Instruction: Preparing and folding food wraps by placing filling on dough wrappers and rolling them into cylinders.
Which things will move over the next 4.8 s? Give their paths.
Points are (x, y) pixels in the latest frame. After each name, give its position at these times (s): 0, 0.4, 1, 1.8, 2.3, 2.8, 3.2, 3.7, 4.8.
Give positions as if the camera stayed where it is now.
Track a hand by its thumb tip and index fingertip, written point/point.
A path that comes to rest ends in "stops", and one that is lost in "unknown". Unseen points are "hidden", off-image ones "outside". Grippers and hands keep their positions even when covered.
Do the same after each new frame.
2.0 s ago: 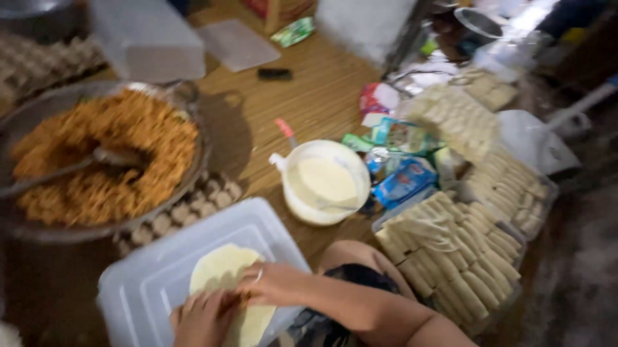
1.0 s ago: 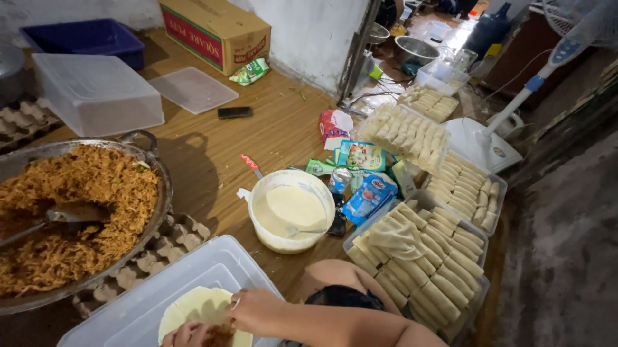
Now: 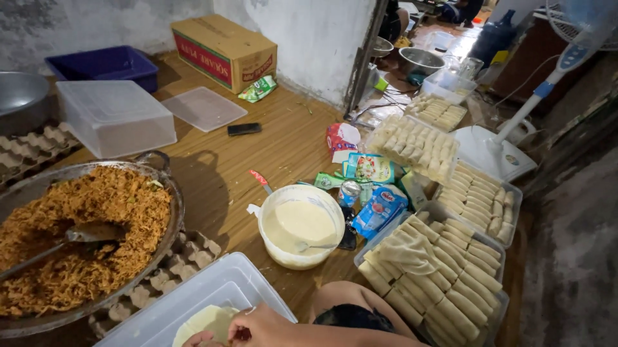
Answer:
small metal spoon: (313, 247) (313, 247) (313, 247) (297, 244) (308, 232) (309, 251) (286, 259) (277, 272) (315, 246)
right hand: (233, 345)/(231, 340) outside (200, 295)/(194, 298) (284, 249)/(280, 246) (320, 230)/(316, 230) (310, 251)/(311, 253) (292, 265)/(291, 263) (280, 290)/(276, 286) (180, 309)/(182, 304)

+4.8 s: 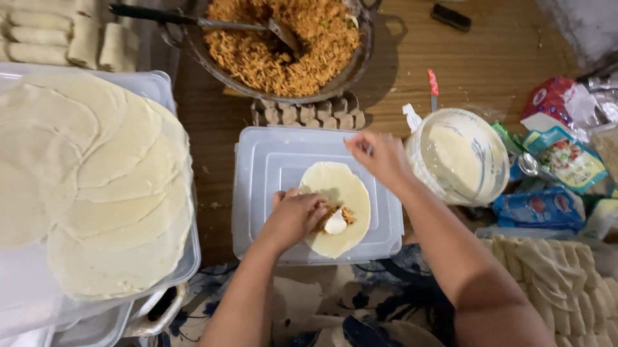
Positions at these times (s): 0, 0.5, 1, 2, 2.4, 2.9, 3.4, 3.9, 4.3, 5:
round dough wrapper with filling: (334, 209) (334, 209) (332, 211) (330, 208) (333, 194) stops
left hand: (322, 212)/(325, 205) (316, 245)/(310, 239) (344, 248)/(326, 221) (335, 252)/(331, 246) (325, 211)/(322, 206) (316, 228)/(314, 220) (310, 236)/(317, 231) (339, 246)/(338, 217) (330, 244)/(328, 216) (336, 243)/(331, 213)
right hand: (349, 150)/(352, 147) (357, 205)/(360, 206) (350, 222)/(333, 220) (356, 258)/(356, 252) (337, 230)/(333, 222) (330, 239)/(328, 222) (364, 234)/(358, 216) (359, 222)/(358, 221) (352, 228)/(350, 228) (350, 218)/(345, 206)

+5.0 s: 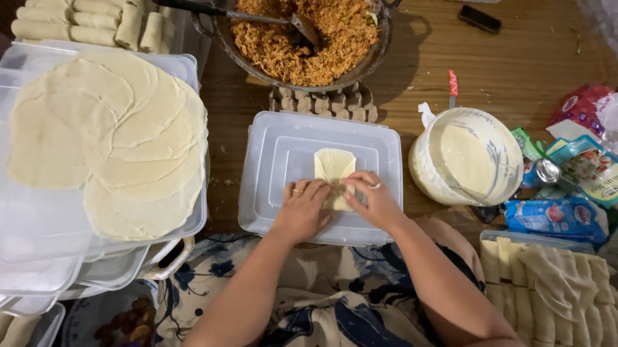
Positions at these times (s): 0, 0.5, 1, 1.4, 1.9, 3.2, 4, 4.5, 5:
round dough wrapper with filling: (335, 180) (336, 180) (336, 172) (341, 163) (339, 157) (306, 220) outside outside outside
left hand: (331, 218)/(329, 191) (326, 212)/(324, 198) (327, 194)/(323, 183) (324, 165)/(321, 157) (326, 174)/(324, 164) (263, 206)/(318, 186) outside outside outside
right hand: (346, 196)/(343, 185) (343, 208)/(342, 195) (349, 189)/(349, 184) (353, 165)/(350, 161) (353, 174)/(349, 161) (318, 253)/(320, 186) unknown

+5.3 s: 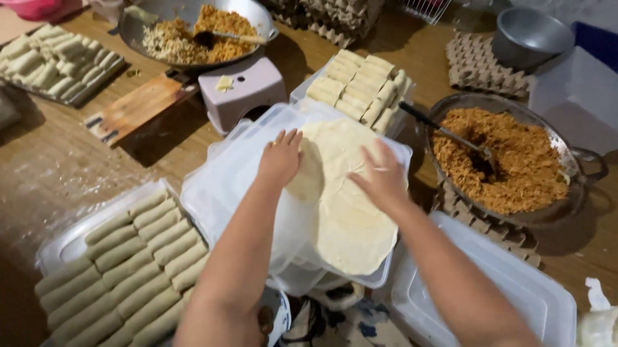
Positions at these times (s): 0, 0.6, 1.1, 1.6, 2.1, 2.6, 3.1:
plain round dough wrapper: (321, 166) (321, 170) (313, 186) (371, 223) outside (507, 319) (518, 326)
left hand: (300, 155)/(299, 135) (304, 144)/(304, 140) (303, 171)/(303, 163) (354, 208)/(355, 201) (497, 328)/(503, 327) outside/(479, 342) (503, 282)/(507, 263)
right hand: (353, 176)/(363, 150) (327, 153)/(332, 139) (330, 167)/(324, 162) (389, 211)/(384, 203) (566, 344)/outside outside (545, 263)/(535, 258)

